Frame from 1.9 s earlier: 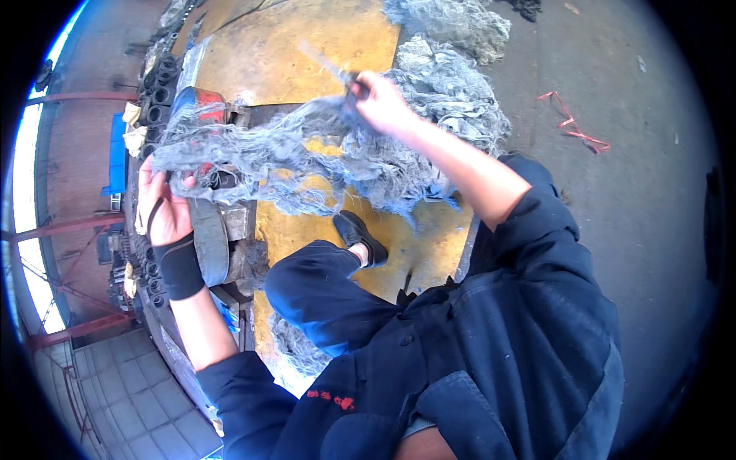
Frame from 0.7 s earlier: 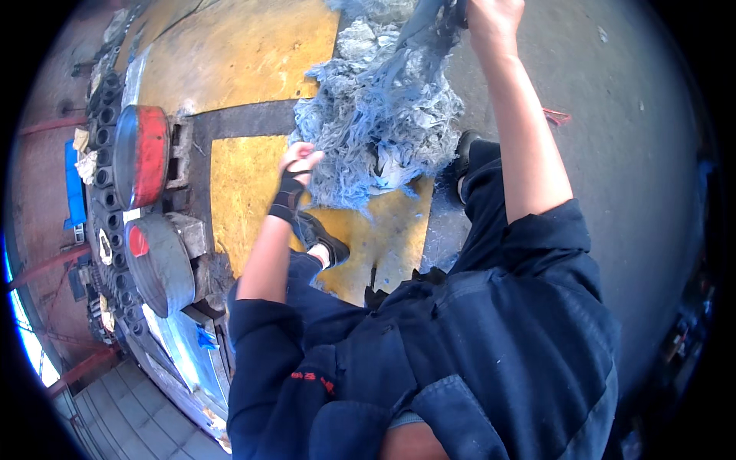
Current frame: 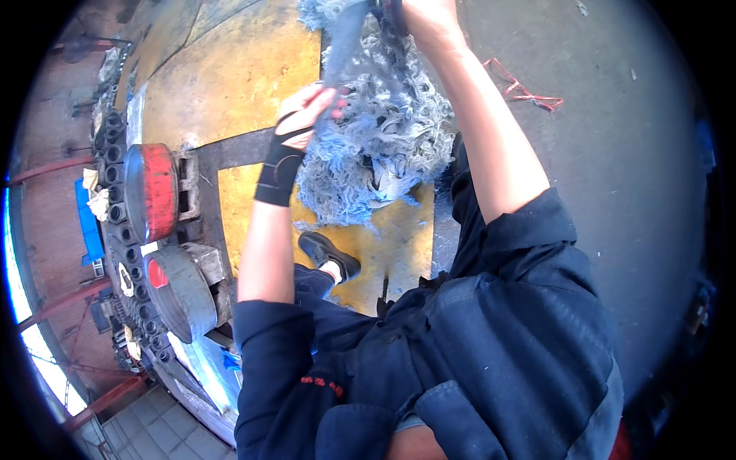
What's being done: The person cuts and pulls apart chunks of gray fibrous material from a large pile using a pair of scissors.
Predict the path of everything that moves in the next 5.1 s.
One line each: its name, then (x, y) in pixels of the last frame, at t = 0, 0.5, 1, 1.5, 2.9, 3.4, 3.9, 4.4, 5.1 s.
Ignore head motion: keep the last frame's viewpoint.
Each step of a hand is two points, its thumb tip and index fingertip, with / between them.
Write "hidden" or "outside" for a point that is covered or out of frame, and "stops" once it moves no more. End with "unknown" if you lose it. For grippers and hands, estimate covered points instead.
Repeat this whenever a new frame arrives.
black-handled scissors: (394, 14) (280, 80) (307, 42) (343, 40) (323, 217) (312, 100) (338, 73) (369, 45) (266, 149)
large tangle of gray fibers: (377, 132) (328, 160) (338, 160) (345, 167) (312, 181) (308, 192) (210, 213) (303, 168) (330, 168)
left hand: (326, 88)/(334, 90) (82, 162)/(92, 162) (114, 178)/(117, 164) (202, 174)/(207, 171) (401, 302)/(418, 283) (387, 307)/(409, 283) (323, 279)/(323, 248) (266, 234)/(280, 230) (238, 233)/(251, 225)
right hand: outside (287, 118)/(291, 96) (298, 66)/(309, 53) (283, 64)/(294, 54) (342, 225)/(327, 199) (316, 118)/(319, 111) (68, 87)/(75, 79) (359, 51)/(387, 37) (283, 163)/(282, 152)

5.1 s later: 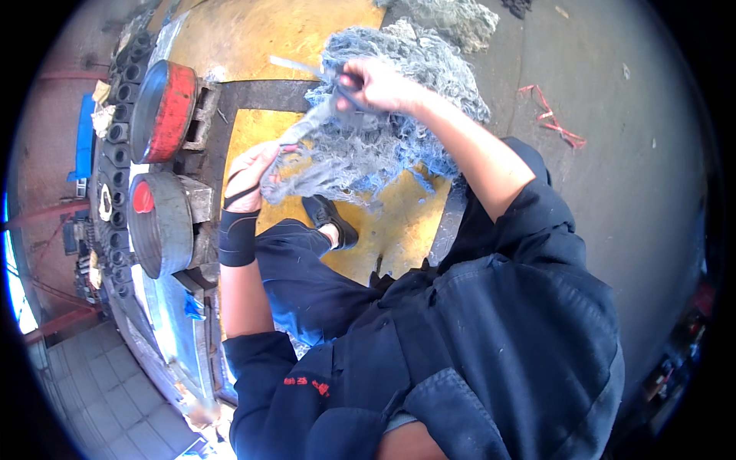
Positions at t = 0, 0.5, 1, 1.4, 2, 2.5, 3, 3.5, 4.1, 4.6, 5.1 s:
black-handled scissors: (331, 79) (383, 24) (370, 16) (390, 12) (350, 78) (351, 82) (347, 137) (324, 153) (327, 145) (320, 127) (330, 94)
large tangle of gray fibers: (391, 115) (393, 120) (409, 117) (398, 112) (407, 111) (396, 105) (386, 105) (388, 102) (385, 98) (385, 95) (392, 101)
left hand: (277, 148)/(290, 146) (207, 119)/(211, 102) (133, 103)/(129, 102) (218, 116)/(213, 118) (371, 131)/(362, 102) (334, 120)/(343, 125) (282, 133)/(291, 136) (290, 136)/(297, 139) (300, 132)/(314, 124) (302, 127)/(311, 135) (305, 119)/(318, 120)
right hand: (344, 97)/(345, 88) (371, 30)/(380, 21) (356, 30)/(366, 13) (367, 21)/(381, 13) (356, 94)/(360, 84) (353, 95)/(367, 85) (334, 132)/(362, 164) (317, 142)/(333, 183) (320, 141)/(345, 171) (317, 123)/(347, 153) (323, 133)/(337, 114)

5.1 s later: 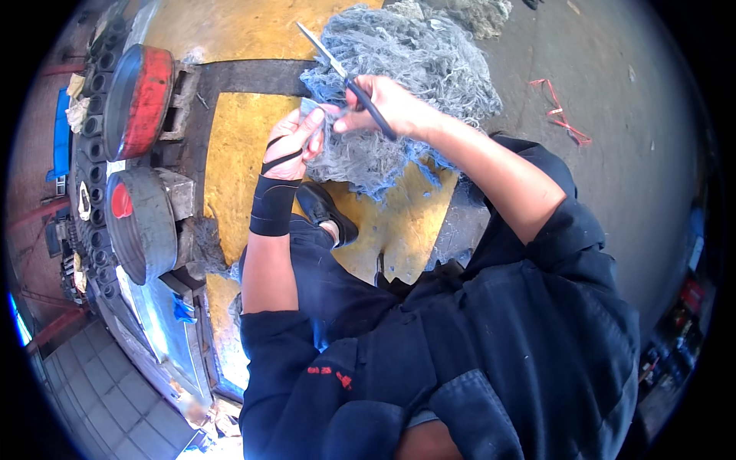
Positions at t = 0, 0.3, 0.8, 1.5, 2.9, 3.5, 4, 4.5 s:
black-handled scissors: (348, 82) (425, 43) (475, 26) (460, 32) (315, 153) (331, 122) (369, 74) (363, 116)
large tangle of gray fibers: (408, 90) (393, 104) (395, 99) (385, 101) (383, 102) (383, 102) (386, 118) (408, 86)
long hank of gray fibers: (343, 155) (339, 163) (210, 209) (154, 284) (185, 312) (213, 377) hidden hidden
left hand: (315, 112)/(329, 113) (262, 129)/(273, 121) (95, 217)/(102, 212) (98, 380)/(95, 382) (126, 420)/(127, 412) (144, 430)/(143, 423) (218, 325)/(206, 319) (377, 183)/(360, 162)
right hand: (340, 131)/(354, 106) (411, 42)/(418, 41) (467, 18)/(474, 25) (442, 20)/(455, 28) (296, 145)/(315, 167) (310, 106)/(334, 131) (353, 70)/(368, 99) (361, 123)/(375, 137)

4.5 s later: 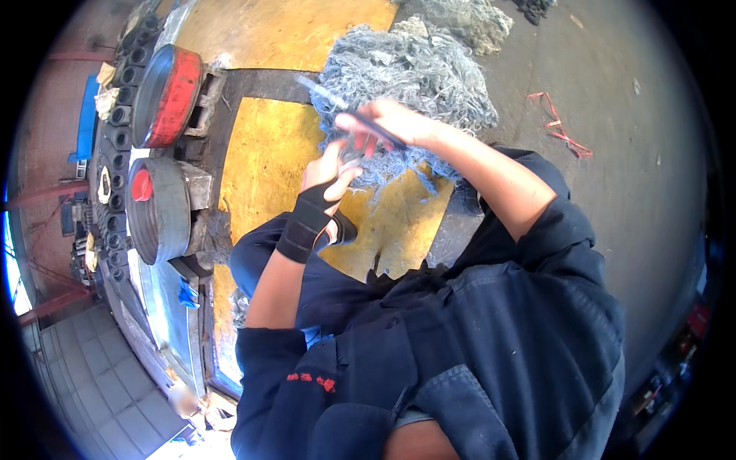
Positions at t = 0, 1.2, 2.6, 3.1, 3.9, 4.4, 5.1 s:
black-handled scissors: (348, 113) (367, 177) (551, 24) (507, 23) (506, 10) (497, 28) (371, 128)
large tangle of gray fibers: (403, 94) (402, 108) (420, 99) (420, 99) (407, 79) (396, 97) (413, 94)
left hand: (360, 172)/(348, 154) (344, 200)/(355, 200) (235, 104)/(226, 103) (409, 95)/(401, 87) outside (264, 41)/(257, 56) (240, 53)/(264, 46)
right hand: (342, 117)/(362, 133) (388, 191)/(389, 186) (528, 24)/(524, 18) (484, 44)/(478, 32) (482, 18)/(478, 3) (474, 25)/(478, 27) (366, 165)/(374, 140)

